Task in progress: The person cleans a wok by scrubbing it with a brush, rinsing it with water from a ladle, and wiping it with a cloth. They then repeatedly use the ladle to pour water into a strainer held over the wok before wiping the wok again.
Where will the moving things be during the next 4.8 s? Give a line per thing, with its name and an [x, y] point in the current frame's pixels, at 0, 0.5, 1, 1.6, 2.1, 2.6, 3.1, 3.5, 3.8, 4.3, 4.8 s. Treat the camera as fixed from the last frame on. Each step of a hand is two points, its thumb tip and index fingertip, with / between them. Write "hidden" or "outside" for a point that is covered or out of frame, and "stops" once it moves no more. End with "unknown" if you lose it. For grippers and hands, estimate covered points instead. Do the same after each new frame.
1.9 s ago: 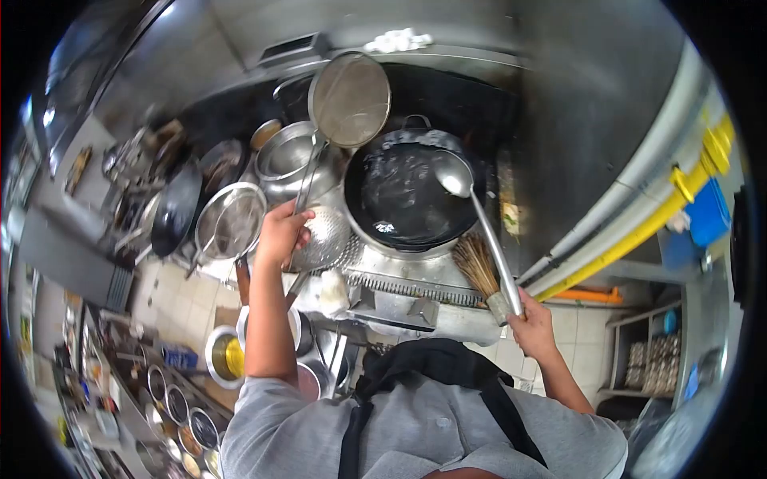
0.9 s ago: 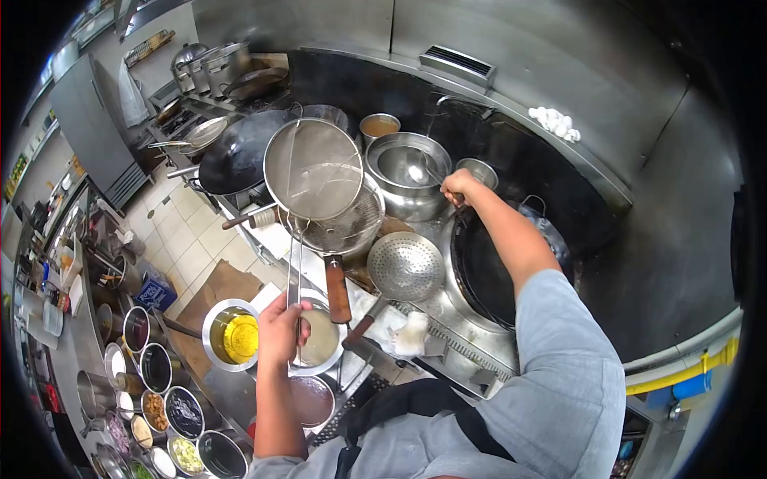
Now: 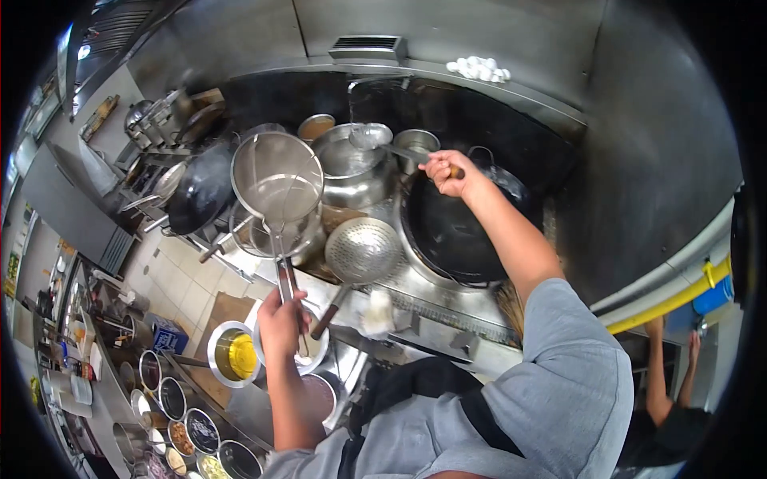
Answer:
fine mesh strainer with wire handle: [277, 177] [465, 207] [483, 215] [479, 203] [458, 154] [295, 167] [281, 214] stops
long steel ladle: [370, 137] [482, 154] [504, 157] [542, 149] [542, 176] [486, 169] [463, 191] [453, 165] [372, 195] [367, 224] [369, 222]
left hand: [295, 297]/[302, 292] [442, 293]/[438, 281] [453, 316]/[450, 305] [447, 292]/[451, 285] [442, 266]/[447, 260] [298, 294]/[301, 281] [264, 301]/[277, 309] [250, 312]/[262, 315] [293, 337]/[289, 340] [318, 329]/[310, 318] [411, 356]/[412, 338]
right hand: [430, 153]/[423, 163] [573, 258]/[568, 252] [562, 308]/[562, 289] [580, 308]/[585, 286] [575, 340]/[583, 318] [535, 312]/[541, 293] [519, 317]/[526, 294] [498, 306]/[508, 282] [391, 304]/[394, 300] [342, 332]/[347, 331] [484, 397]/[486, 390]

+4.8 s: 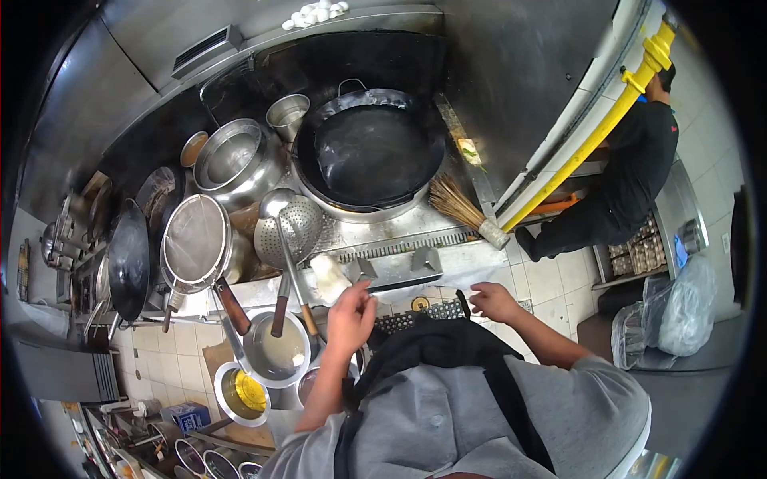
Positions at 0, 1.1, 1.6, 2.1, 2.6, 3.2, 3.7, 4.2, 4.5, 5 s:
fine mesh strainer with wire handle: [194, 239] [194, 239] [202, 179] [411, 88] [369, 143] [377, 159] [415, 91] [361, 131] [348, 147] [374, 158]
left hand: [370, 299]/[361, 282] [260, 370]/[262, 367] [298, 300]/[306, 295] [315, 290]/[310, 284] [341, 288]/[337, 282] [346, 284]/[344, 278] [358, 291]/[353, 284] [359, 310]/[354, 304] [363, 305]/[358, 298] [370, 294]/[365, 284]
right hand: [470, 301]/[468, 293] [439, 331]/[425, 331] [278, 271]/[275, 271] [483, 153]/[480, 148] [451, 190]/[452, 193] [486, 203]/[488, 208] [489, 169]/[487, 162] [426, 177]/[431, 181] [429, 194]/[436, 197] [476, 216]/[478, 221]

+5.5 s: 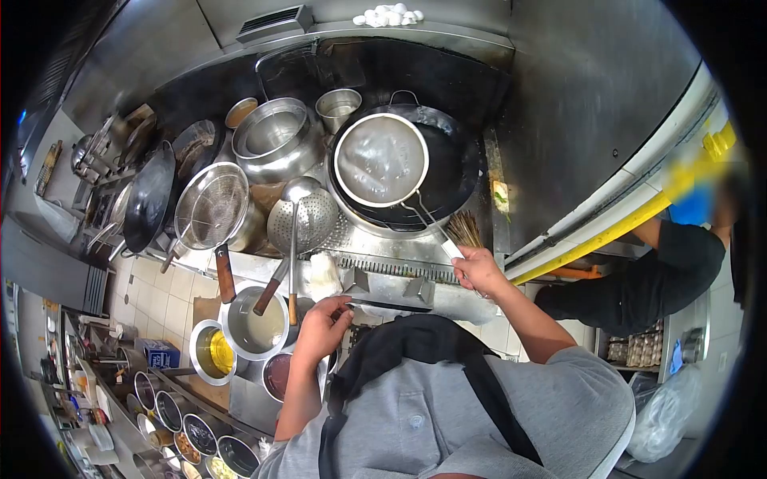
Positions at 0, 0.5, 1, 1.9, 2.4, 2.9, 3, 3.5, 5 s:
fine mesh strainer with wire handle: [381, 160] [403, 148] [491, 122] [217, 198] [220, 193] stops
long steel ladle: [301, 190] [301, 190] [301, 190] [301, 190] [303, 182] [275, 120] [273, 123] [266, 140] [493, 116]
left hand: [350, 313]/[347, 299] [349, 322]/[344, 304] [353, 322]/[351, 306] [308, 323]/[291, 310] [290, 306]/[289, 297] [294, 337]/[293, 328] [289, 341]/[288, 333] [279, 342]/[275, 331] [381, 328]/[380, 310]
right hand: [453, 260]/[451, 264] [473, 245]/[469, 244] [515, 221]/[519, 208] [239, 278]/[243, 283] [288, 266]/[301, 267] [304, 144]/[308, 142] [297, 141]/[299, 141] [273, 138]/[281, 137] [558, 161]/[534, 162]

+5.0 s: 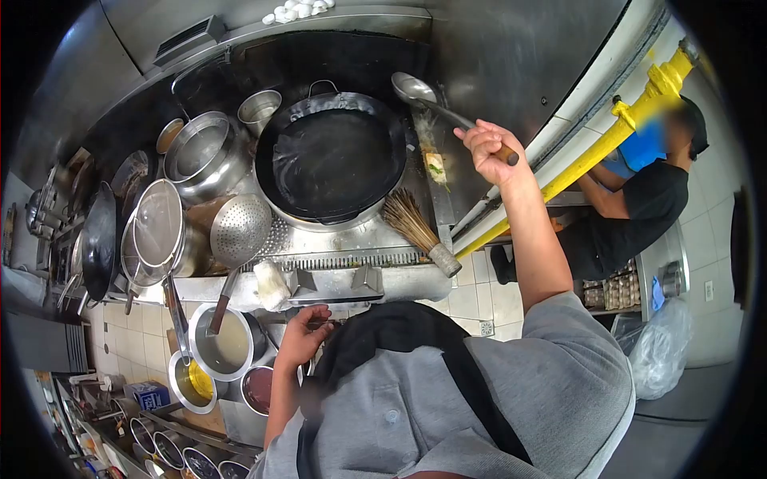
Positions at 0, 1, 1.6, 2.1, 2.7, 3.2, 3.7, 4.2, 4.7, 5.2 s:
long steel ladle: [412, 89] [361, 41] [243, 117] [239, 141] [221, 151] [249, 118] [252, 131] [260, 136] [269, 130] [274, 129]
bamboo wok brush: [418, 229] [418, 229] [425, 229] [437, 178] [429, 164] [445, 213] [443, 201] [435, 223] [427, 220] [438, 205]
left hand: [330, 326]/[326, 308] [340, 262]/[352, 252] [290, 278]/[286, 268] [283, 303]/[278, 290] [280, 315]/[274, 300] [281, 307]/[277, 289] [287, 315]/[283, 299] [294, 315]/[290, 302] [296, 306]/[293, 292] [301, 304]/[298, 289]
right hand: [481, 120]/[455, 127] [437, 187]/[400, 179] [443, 268]/[449, 261] [446, 194]/[453, 179] [435, 170]/[440, 173] [453, 235]/[460, 216] [449, 234]/[455, 213] [452, 248]/[457, 232] [460, 234]/[454, 220] [460, 230]/[455, 211]

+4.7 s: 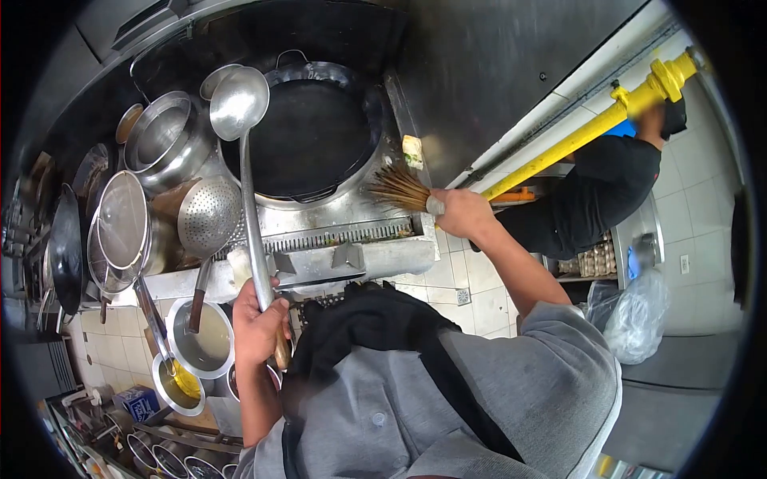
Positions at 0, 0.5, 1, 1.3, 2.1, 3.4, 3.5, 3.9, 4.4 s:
long steel ladle: [238, 103] [244, 102] [250, 92] [246, 94] [244, 83] [163, 141] [155, 153] [145, 139] [237, 71]
bamboo wok brush: [405, 192] [416, 176] [400, 212] [395, 183] [400, 208] hidden hidden [382, 217] [382, 217]
left hand: [283, 299]/[278, 283] [289, 296]/[283, 279] [287, 298]/[281, 279] [292, 307]/[285, 287] [293, 316]/[283, 294] [248, 373]/[242, 361] [243, 375]/[237, 363] [247, 357]/[241, 343] [277, 331]/[275, 316]
right hand: [448, 207]/[440, 193] [448, 204]/[441, 183] [443, 210]/[434, 201] [427, 193]/[422, 184] [428, 233]/[422, 217] [156, 146]/[156, 147] [152, 147]/[154, 145] [170, 130]/[173, 140] [329, 73]/[313, 91]

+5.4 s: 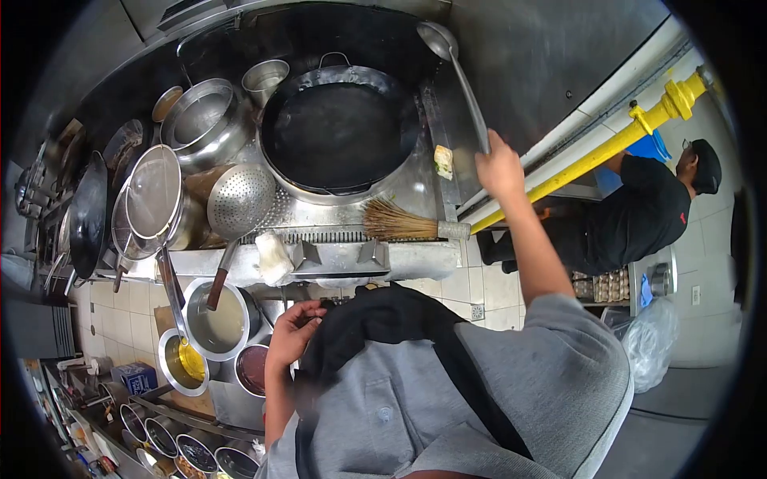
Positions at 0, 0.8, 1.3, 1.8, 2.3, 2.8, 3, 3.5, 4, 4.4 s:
fine mesh strainer with wire handle: [153, 193] [153, 193] [153, 193] [153, 193] [153, 193] [153, 193] [161, 184] [163, 95] [390, 60] [365, 90]
long steel ladle: [437, 40] [210, 177] [217, 178] stops
bamboo wok brush: [410, 224] [410, 224] [407, 224] [402, 220] [421, 212] [414, 203] stops
left hand: [319, 319]/[319, 302] [262, 317]/[256, 297] [302, 218]/[298, 204] [376, 184]/[363, 193] [378, 182]/[365, 194] [198, 282]/[167, 278] [188, 310]/[170, 314] [231, 267]/[208, 262] [330, 268]/[292, 226] [317, 287]/[291, 244]
right hand: [479, 154]/[486, 136] [234, 271]/[239, 245] [439, 226]/[434, 214] [449, 245]/[451, 230] [449, 250]/[456, 237] [441, 243]/[449, 213] [408, 241]/[410, 214] [280, 253]/[275, 248] [435, 146]/[432, 144] [400, 157]/[399, 154]

